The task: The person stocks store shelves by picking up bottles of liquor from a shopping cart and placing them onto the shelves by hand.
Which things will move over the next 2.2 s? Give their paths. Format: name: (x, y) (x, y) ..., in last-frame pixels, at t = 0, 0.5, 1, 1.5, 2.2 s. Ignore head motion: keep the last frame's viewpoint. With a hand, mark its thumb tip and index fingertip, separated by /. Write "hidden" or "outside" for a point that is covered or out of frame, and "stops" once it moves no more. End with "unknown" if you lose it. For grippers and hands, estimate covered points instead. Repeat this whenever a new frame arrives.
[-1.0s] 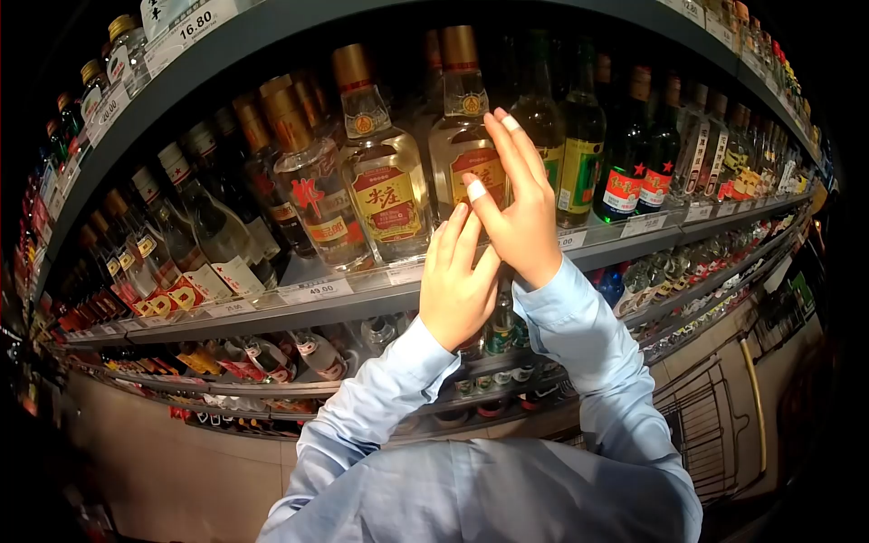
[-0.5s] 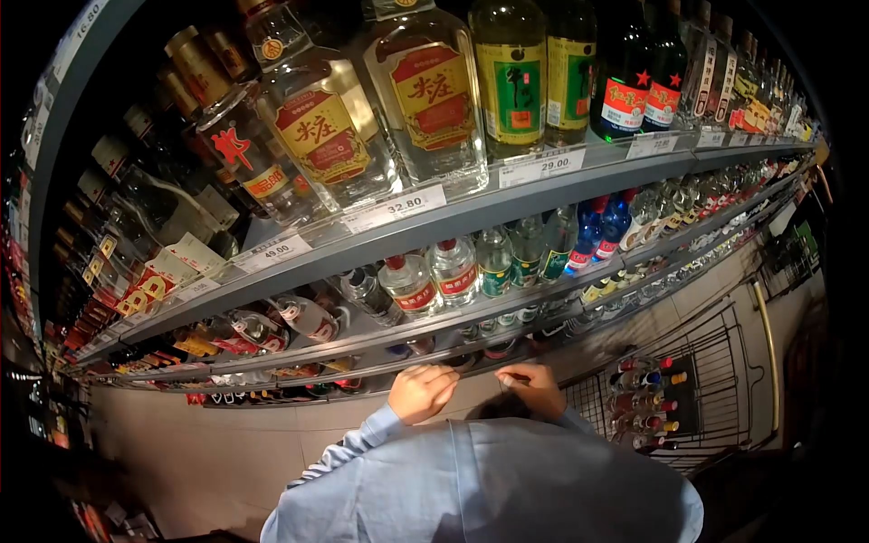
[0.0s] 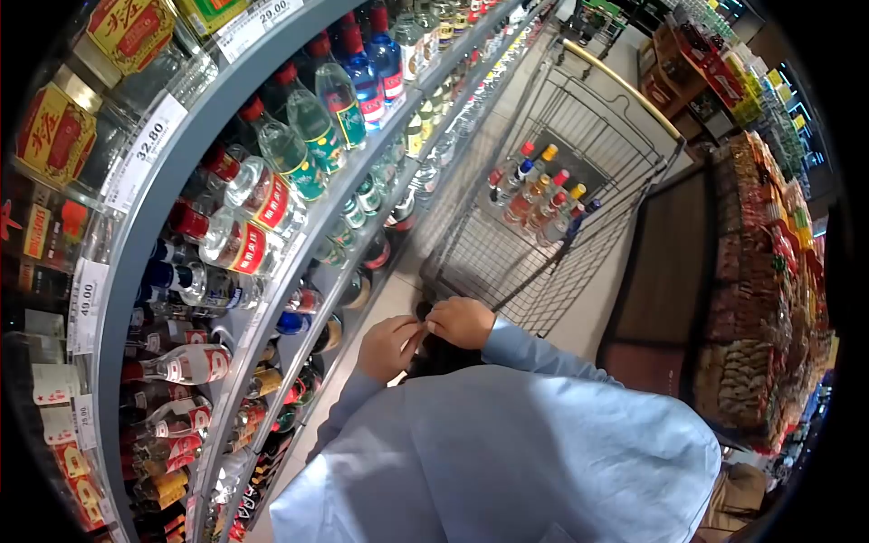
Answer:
wire shopping cart with yellow handle: (536, 197) (557, 221) (586, 199) (593, 192) (576, 204)
left hand: (418, 336)/(421, 327) (451, 344)/(455, 333) (527, 312)/(528, 304) (533, 308)/(532, 297) (533, 305)/(526, 288)
right hand: (428, 325)/(435, 323) (500, 335)/(500, 320) (576, 237)/(577, 215) (564, 212)/(567, 205) (561, 221)/(566, 219)

